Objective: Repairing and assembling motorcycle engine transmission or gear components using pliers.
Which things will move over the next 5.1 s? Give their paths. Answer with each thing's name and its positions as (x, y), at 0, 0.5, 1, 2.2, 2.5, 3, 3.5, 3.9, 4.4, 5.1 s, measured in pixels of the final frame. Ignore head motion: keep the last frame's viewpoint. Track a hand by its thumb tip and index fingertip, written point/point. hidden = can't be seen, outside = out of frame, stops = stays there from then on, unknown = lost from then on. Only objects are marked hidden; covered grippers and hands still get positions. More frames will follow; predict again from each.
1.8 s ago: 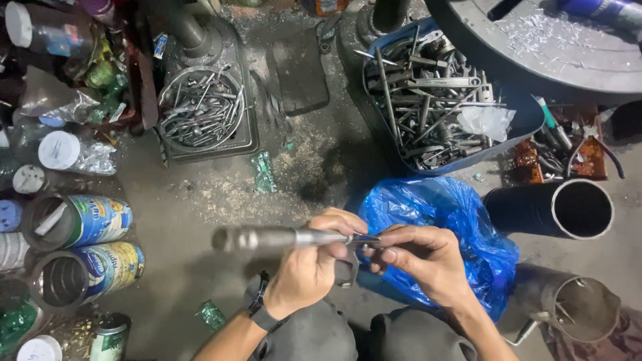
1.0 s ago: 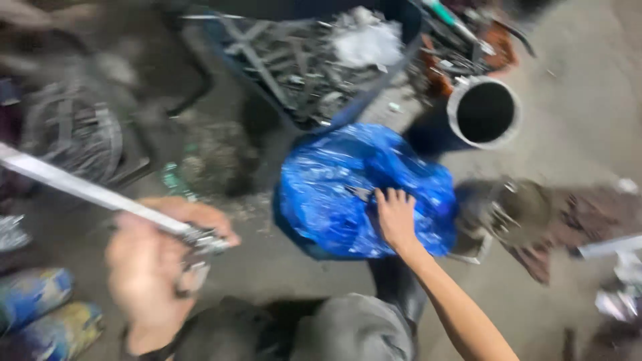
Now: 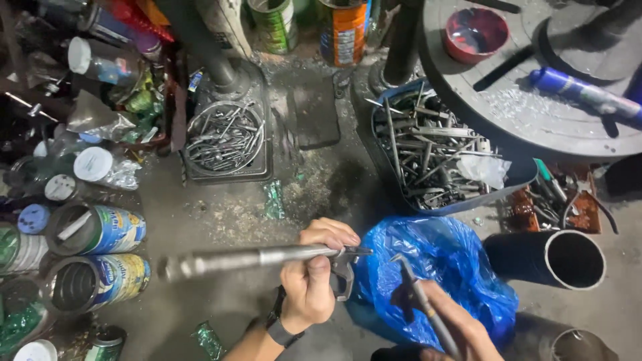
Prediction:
steel gear shift shaft with splined end: (266, 257) (245, 227) (273, 218) (301, 211) (307, 209) (285, 257) (207, 318) (219, 300) (223, 301) (251, 353)
dark-handled pliers: (574, 201) (574, 201) (574, 201) (603, 227) (636, 241) (483, 316) (392, 346) (390, 346) (395, 347) (407, 357)
short metal rod with dark bracket: (421, 299) (419, 262) (432, 172) hidden hidden hidden hidden hidden hidden hidden
left hand: (323, 256)/(339, 244) (313, 254)/(335, 246) (328, 249)/(343, 245) (335, 224)/(344, 230) (336, 223)/(347, 231) (343, 271)/(357, 255) (302, 316)/(338, 281) (307, 315)/(352, 283) (319, 316)/(357, 287) outside/(398, 319)
right hand: (422, 350)/(414, 286) (412, 301)/(418, 251) (413, 194)/(443, 162) (620, 248)/(613, 246) outside (509, 360)/(457, 304) outside/(366, 348) outside/(373, 350) outside/(373, 352) outside

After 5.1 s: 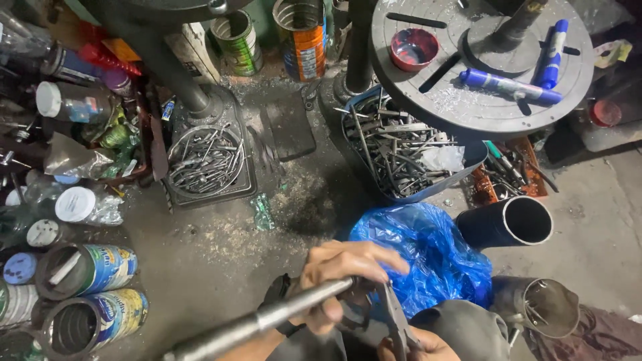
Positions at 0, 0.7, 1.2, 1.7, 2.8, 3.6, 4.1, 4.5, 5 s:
steel gear shift shaft with splined end: (271, 316) (279, 335) (298, 344) (344, 357) outside outside outside outside outside
dark-handled pliers: (399, 323) (401, 320) (411, 335) outside outside outside outside outside outside
left hand: (331, 308)/(381, 273) (377, 264)/(381, 271) (385, 314)/(390, 295) (393, 352)/(432, 330) (422, 342)/outside (417, 344)/outside (420, 351)/outside (421, 351)/outside (422, 360)/outside
right hand: (410, 352)/(381, 333) (416, 355)/(380, 321) outside/(399, 343) outside outside outside outside outside outside

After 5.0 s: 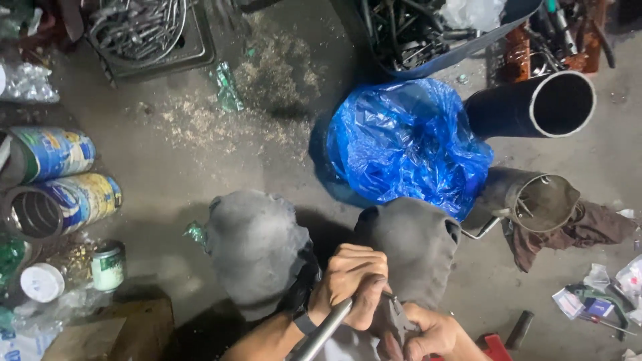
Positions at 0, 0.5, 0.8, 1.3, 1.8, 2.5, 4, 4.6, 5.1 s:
steel gear shift shaft with splined end: (326, 329) (142, 218) (164, 122) (199, 126) (258, 222) hidden hidden outside outside
dark-handled pliers: (399, 321) (492, 304) (473, 70) (435, 28) hidden hidden outside outside outside
left hand: (385, 278)/(373, 290) (275, 200)/(302, 240) (274, 120)/(332, 166) (282, 110)/(316, 158) (253, 190)/(282, 209) unknown
right hand: (407, 355)/(413, 351) (454, 288)/(449, 265) (459, 92)/(483, 57) (419, 41)/(438, 14) (427, 66)/(425, 46) outside outside outside outside

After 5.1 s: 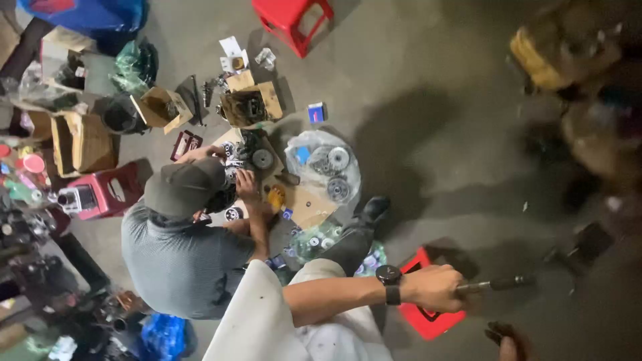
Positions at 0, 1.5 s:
steel gear shift shaft with splined end: (481, 287) outside
left hand: (459, 304)/(459, 303) outside
right hand: (503, 317)/(499, 312) outside

